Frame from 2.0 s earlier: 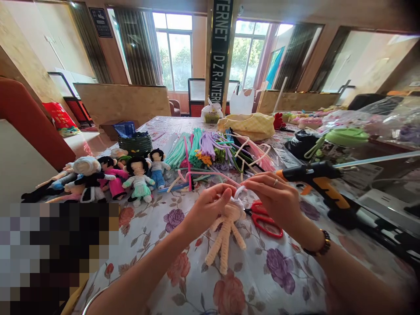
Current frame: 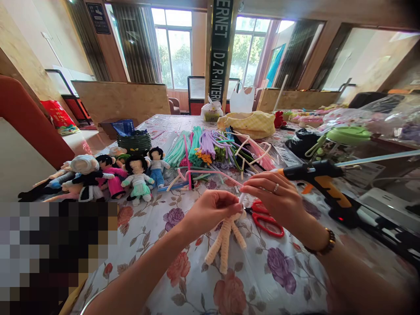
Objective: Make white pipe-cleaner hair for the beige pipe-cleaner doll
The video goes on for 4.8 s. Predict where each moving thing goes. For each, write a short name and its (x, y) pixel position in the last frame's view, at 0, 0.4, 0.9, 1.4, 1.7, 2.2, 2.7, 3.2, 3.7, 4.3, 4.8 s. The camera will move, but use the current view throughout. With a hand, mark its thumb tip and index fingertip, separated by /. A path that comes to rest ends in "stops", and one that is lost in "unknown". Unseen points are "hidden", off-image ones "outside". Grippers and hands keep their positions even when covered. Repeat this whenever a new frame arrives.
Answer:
white pipe cleaner: (241, 199) (241, 194) (242, 191) (241, 190) (237, 189) (229, 166) (202, 169) (201, 171) (201, 175) (202, 178) (200, 179)
red-handled scissors: (263, 218) (263, 218) (263, 218) (263, 218) (263, 218) (263, 218) (260, 215) (258, 188) (252, 195) stops
left hand: (251, 207)/(243, 208) (247, 200)/(241, 207) (247, 198)/(239, 206) (245, 199)/(240, 203) (240, 191)/(243, 199) (234, 187)/(233, 189) (218, 177)/(214, 179) (217, 175)/(212, 177) (215, 177)/(214, 177) (217, 179)/(215, 179) (219, 180)/(212, 180)
right hand: (252, 192)/(239, 193) (257, 188)/(240, 189) (256, 186)/(242, 186) (255, 185)/(243, 186) (249, 190)/(238, 193) (253, 182)/(250, 180) (264, 216)/(265, 217) (254, 187)/(258, 186) (242, 191)/(252, 191) (240, 193)/(252, 194) (239, 194)/(252, 194)

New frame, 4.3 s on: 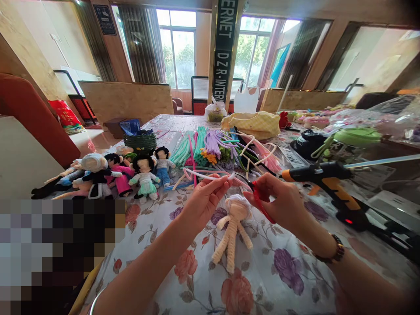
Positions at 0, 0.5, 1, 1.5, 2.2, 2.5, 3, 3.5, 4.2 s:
white pipe cleaner: (209, 177) (208, 178) (206, 181) (205, 188) (207, 185) (207, 184) (204, 184) (202, 184) (205, 181)
red-handled scissors: (259, 196) (258, 196) (258, 198) (258, 197) (258, 200) (257, 201) (254, 199) (251, 197) (275, 218)
left hand: (224, 178)/(223, 178) (226, 179)/(219, 179) (227, 180)/(221, 179) (233, 181)/(232, 180) (235, 184)/(236, 188) (232, 183)/(233, 187) (231, 183)/(231, 188) (227, 184)/(227, 188) (230, 188)/(226, 198)
right hand: (247, 193)/(259, 194) (245, 194)/(259, 194) (243, 196)/(259, 200) (242, 198)/(253, 200) (246, 201)/(254, 211) (247, 201)/(257, 212) (251, 206)/(259, 213) (241, 199)/(254, 209) (245, 188)/(241, 186)

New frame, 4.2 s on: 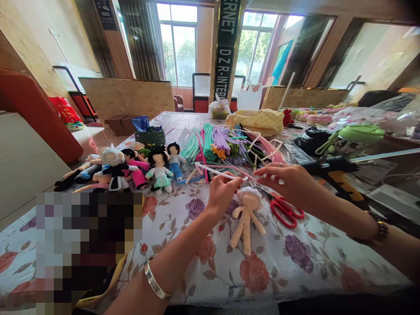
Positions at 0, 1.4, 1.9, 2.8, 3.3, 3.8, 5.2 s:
beige pipe-cleaner doll: (246, 215) (252, 201) (258, 192) (262, 191) (265, 192) (266, 191) (260, 190)
white pipe cleaner: (219, 173) (270, 171) (274, 174) (271, 176) (270, 174) (273, 172) (266, 172)
left hand: (244, 179)/(240, 188) (272, 195)/(258, 172) (276, 202)/(266, 175) (280, 205)/(273, 178) (281, 204)/(282, 183) (282, 203)/(283, 184) (271, 197)/(269, 174)
right hand: (258, 179)/(253, 178) (273, 166)/(266, 163) (279, 168)/(275, 166) (276, 175)/(270, 175) (273, 176)/(270, 178) (272, 173)/(268, 170) (264, 177)/(261, 175)

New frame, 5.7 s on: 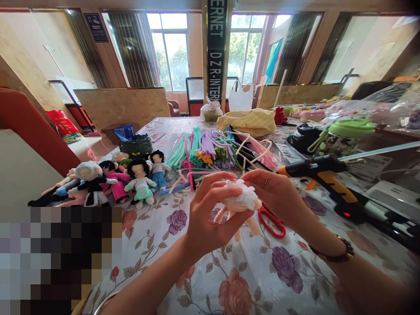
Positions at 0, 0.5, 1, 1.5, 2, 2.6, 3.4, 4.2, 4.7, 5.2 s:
beige pipe-cleaner doll: (240, 205) (228, 197) (224, 197) (225, 199) (224, 198) (223, 198) (219, 197) (226, 204) (222, 198) (220, 189)
white pipe cleaner: (243, 184) (223, 169) (225, 170) (224, 169) (222, 169) (219, 169) (220, 170) (230, 176) (215, 171) (215, 171)
red-handled scissors: (270, 220) (271, 217) (270, 199) (285, 203) (284, 218) (283, 222) (276, 215) (280, 223) (276, 218) (271, 214)
left hand: (252, 213)/(245, 193) (238, 206)/(242, 200) (235, 210)/(238, 209) (235, 216)/(232, 214) unknown
right hand: (243, 186)/(240, 184) (257, 199)/(267, 205) (265, 200)/(269, 204) (276, 209)/(273, 206) (270, 231)/(274, 224) (263, 236)/(272, 229) (259, 224)/(269, 233) (273, 225)/(276, 239) (267, 223)/(276, 238) (263, 215)/(276, 224)

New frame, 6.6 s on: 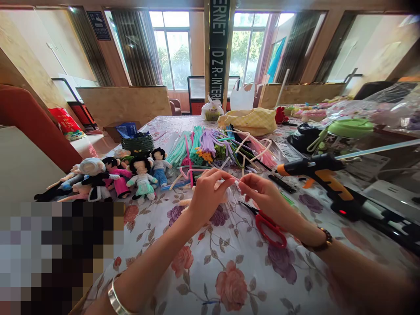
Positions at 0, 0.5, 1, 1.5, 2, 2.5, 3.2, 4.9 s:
white pipe cleaner: (235, 181) (238, 173) (228, 160) (225, 160) (236, 161) (237, 163) (237, 164) (225, 159)
green lighter: (289, 200) (274, 186) (264, 178) (246, 180) stops
left hand: (234, 180)/(233, 182) (233, 168)/(235, 172) (245, 145)/(244, 148) (239, 157)/(235, 160) (239, 160)/(236, 163) (239, 161)/(236, 163) (240, 161)/(237, 164) (236, 155)/(233, 160)
right hand: (238, 183)/(239, 188) (251, 174)/(253, 178) (265, 185)/(266, 189) (247, 171)/(241, 186) (243, 175)/(244, 187) (241, 178)/(248, 183) (242, 175)/(244, 185) (247, 178)/(246, 186)

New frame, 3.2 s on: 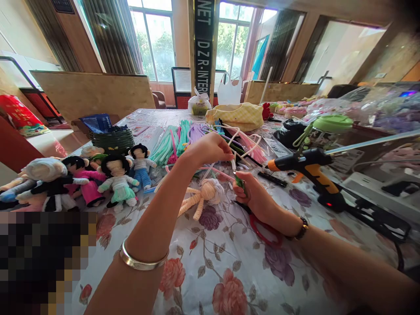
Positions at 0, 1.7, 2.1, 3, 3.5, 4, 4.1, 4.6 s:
white pipe cleaner: (232, 162) (219, 156) (215, 164) (235, 162) stops

